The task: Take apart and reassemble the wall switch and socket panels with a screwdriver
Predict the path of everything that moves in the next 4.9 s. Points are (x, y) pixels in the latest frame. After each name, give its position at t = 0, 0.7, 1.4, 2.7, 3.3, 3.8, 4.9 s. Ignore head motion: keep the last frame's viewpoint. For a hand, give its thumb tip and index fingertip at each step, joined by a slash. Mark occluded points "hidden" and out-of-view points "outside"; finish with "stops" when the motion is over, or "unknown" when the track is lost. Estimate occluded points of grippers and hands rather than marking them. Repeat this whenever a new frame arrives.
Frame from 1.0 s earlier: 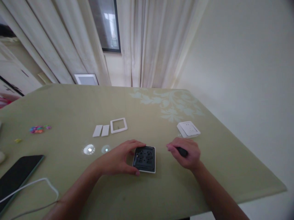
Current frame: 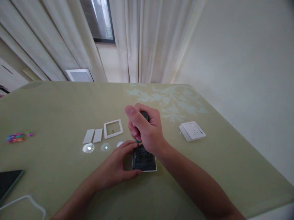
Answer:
green and black screwdriver: (142, 127) (137, 129) (128, 138) (135, 140) (138, 138) (133, 136) hidden
black switch base in white box: (144, 159) (144, 160) (141, 158) (140, 155) (142, 150) (143, 150) (145, 156)
left hand: (139, 171)/(142, 146) (139, 169)/(141, 152) (137, 162)/(137, 145) (137, 161)/(138, 146) (140, 161)/(140, 140) (142, 162)/(141, 142) (143, 165)/(143, 148)
right hand: (128, 107)/(135, 126) (123, 119)/(127, 136) (114, 139)/(116, 132) (133, 145)/(125, 142) (133, 140)/(143, 134) (137, 138)/(136, 133) (129, 154)/(135, 144)

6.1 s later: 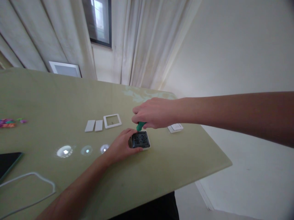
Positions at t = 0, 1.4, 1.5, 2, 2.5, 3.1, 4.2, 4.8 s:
right hand: (145, 124)/(143, 124) (147, 126)/(145, 122) (146, 127)/(143, 122) (144, 125)/(145, 121) (145, 127)/(146, 120) (144, 126)/(146, 120) (143, 131)/(141, 120) (139, 126)/(145, 121)

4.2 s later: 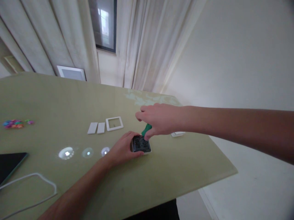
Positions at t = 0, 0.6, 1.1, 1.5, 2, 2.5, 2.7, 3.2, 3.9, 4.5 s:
right hand: (145, 134)/(143, 123) (141, 129)/(147, 124) (146, 133)/(143, 124) (146, 131)/(143, 125) (143, 130)/(144, 121) (150, 126)/(146, 123) (147, 130)/(143, 123) (141, 131)/(145, 125) (143, 131)/(146, 132) (146, 138)/(156, 134)

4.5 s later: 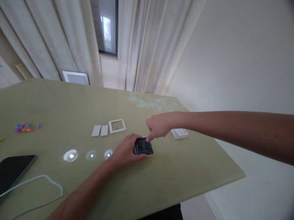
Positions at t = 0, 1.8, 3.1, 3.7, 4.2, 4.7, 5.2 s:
green and black screwdriver: hidden hidden (162, 130) (169, 126) (159, 129) (160, 129) (156, 132)
small metal screw: (117, 128) (117, 128) hidden hidden hidden (157, 143) (158, 146)
left hand: (145, 155)/(143, 140) (145, 154)/(143, 140) (111, 133)/(118, 133) (113, 136)/(118, 136) (128, 135)/(129, 135) (150, 141)/(150, 143) (149, 146)/(151, 146)

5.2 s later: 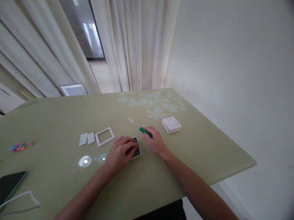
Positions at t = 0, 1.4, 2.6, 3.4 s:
green and black screwdriver: (143, 130) hidden (149, 123) (149, 124)

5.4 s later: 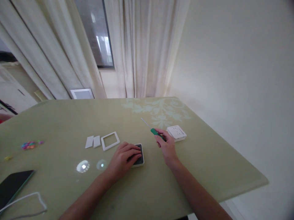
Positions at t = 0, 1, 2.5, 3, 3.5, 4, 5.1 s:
green and black screwdriver: (155, 132) (141, 128) (133, 128) (137, 132) (135, 132) (136, 128) (136, 133)
left hand: (140, 154)/(142, 152) (135, 161)/(135, 143) (134, 161)/(134, 144) stops
right hand: (156, 134)/(155, 130) (136, 119)/(139, 120) (130, 131)/(124, 122) (128, 134)/(129, 129) (127, 133)/(131, 129) (131, 130)/(129, 122) (125, 134)/(131, 130)

